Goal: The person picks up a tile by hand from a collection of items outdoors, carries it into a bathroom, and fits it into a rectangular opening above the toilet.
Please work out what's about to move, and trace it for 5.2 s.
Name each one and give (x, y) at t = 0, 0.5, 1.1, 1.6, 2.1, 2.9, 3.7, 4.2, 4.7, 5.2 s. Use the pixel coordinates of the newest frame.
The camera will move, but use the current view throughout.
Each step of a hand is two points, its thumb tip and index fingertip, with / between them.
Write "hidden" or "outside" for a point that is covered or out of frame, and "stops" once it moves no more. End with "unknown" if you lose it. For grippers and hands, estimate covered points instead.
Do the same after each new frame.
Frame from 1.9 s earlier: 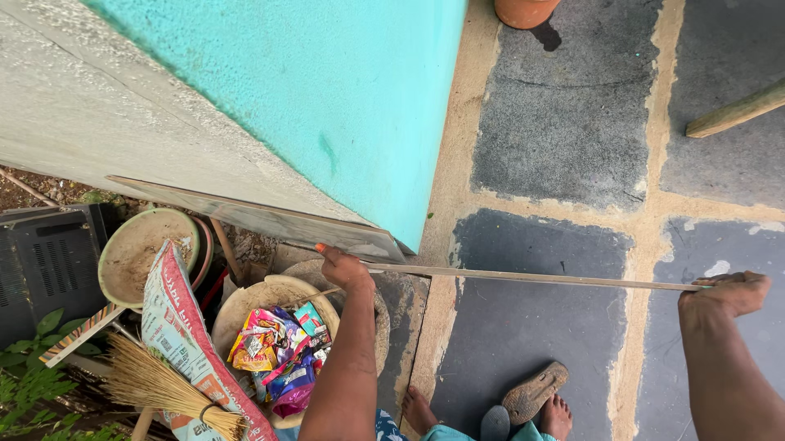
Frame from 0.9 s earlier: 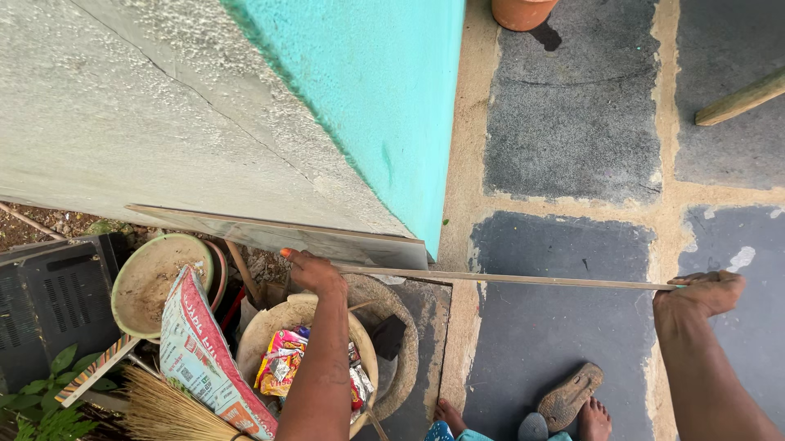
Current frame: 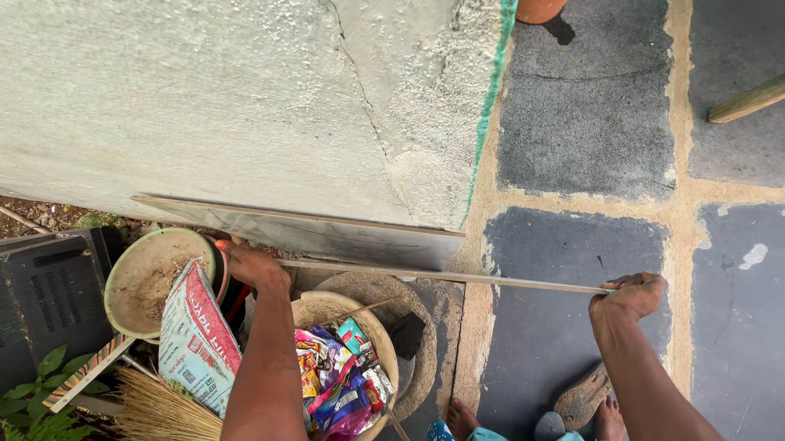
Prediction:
large rectangular tile with ribbed brown back: (427, 274) (429, 276) (433, 276) (435, 273) (437, 274) (428, 280) (381, 274) (340, 276) (333, 268) (325, 257)
left hand: (220, 247)/(217, 246) (275, 243)/(236, 255) (291, 240)/(234, 247) (289, 239)/(228, 249) (288, 238)/(257, 245) (242, 239)/(268, 255) (158, 244)/(184, 240) (128, 240)/(165, 250) (125, 238)/(168, 232) (148, 221)/(155, 219)
right hand: (647, 279)/(640, 292) (637, 259)/(616, 274) (636, 259)/(610, 278) (631, 256)/(606, 274) (633, 260)/(621, 269) (654, 281)/(638, 294) (618, 280)/(607, 296) (558, 288)/(544, 300) (543, 275)/(530, 289) (538, 256)/(513, 237)

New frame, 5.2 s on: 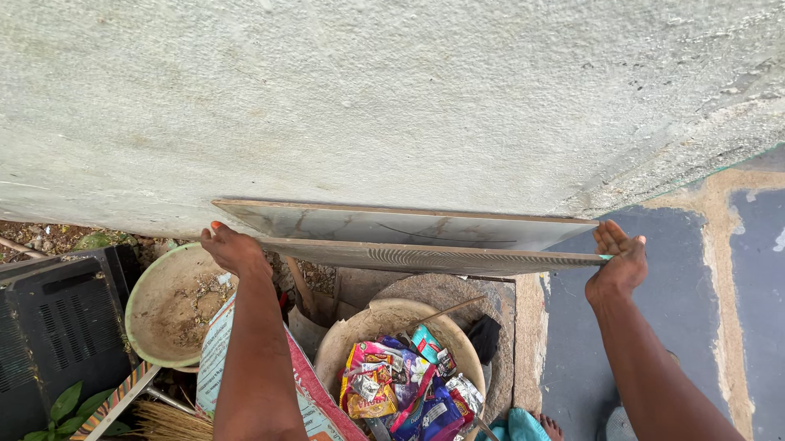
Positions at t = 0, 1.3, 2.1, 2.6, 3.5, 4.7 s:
large rectangular tile with ribbed brown back: (415, 257) (399, 265) (399, 248) (399, 244) (401, 240) (409, 252)
left hand: (211, 229)/(212, 227) (178, 248)/(213, 246) (193, 228)/(209, 224) (192, 218)/(220, 215) (263, 205)/(234, 219) (399, 241)/(344, 218)
right hand: (644, 242)/(610, 225) (616, 262)/(599, 273) (626, 238)/(595, 219) (624, 230)/(603, 217) (618, 226)/(601, 220) (590, 231)/(586, 223)

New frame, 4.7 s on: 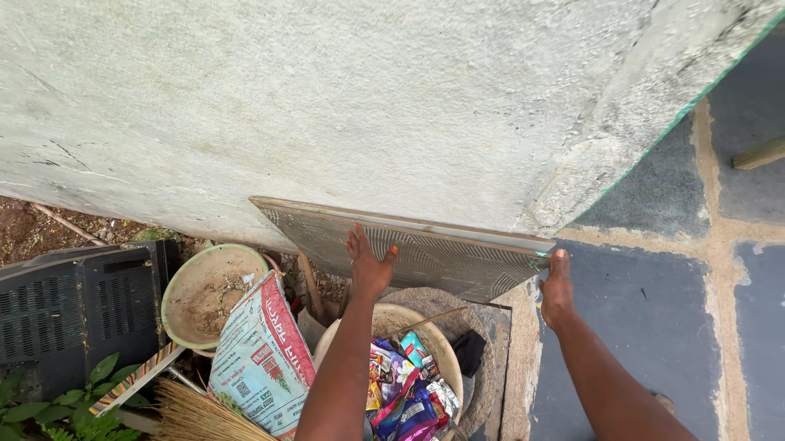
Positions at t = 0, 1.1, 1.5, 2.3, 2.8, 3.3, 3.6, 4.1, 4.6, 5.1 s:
left hand: (395, 248)/(351, 224) (449, 281)/(420, 237) (453, 285)/(430, 243) (510, 300)/(503, 240) (675, 289)/(691, 211) outside outside outside outside outside
right hand: (561, 253)/(564, 250) (536, 283)/(550, 253) (537, 270)/(548, 258) (607, 303)/(613, 247) (766, 283)/outside outside outside outside outside outside

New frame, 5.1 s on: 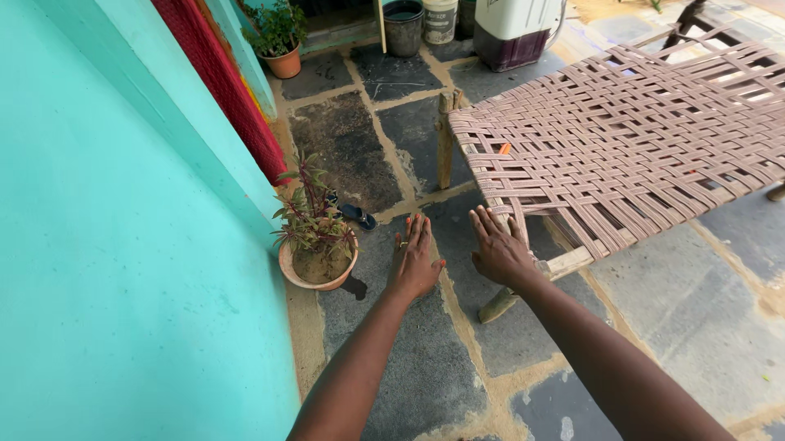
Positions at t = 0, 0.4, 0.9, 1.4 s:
left hand: (439, 264)/(423, 219) (407, 203)/(389, 167) (383, 106)/(368, 76) (387, 56)/(373, 33)
right hand: (474, 258)/(474, 212) (439, 184)/(439, 145) (414, 115)/(414, 81) (410, 52)/(409, 26)

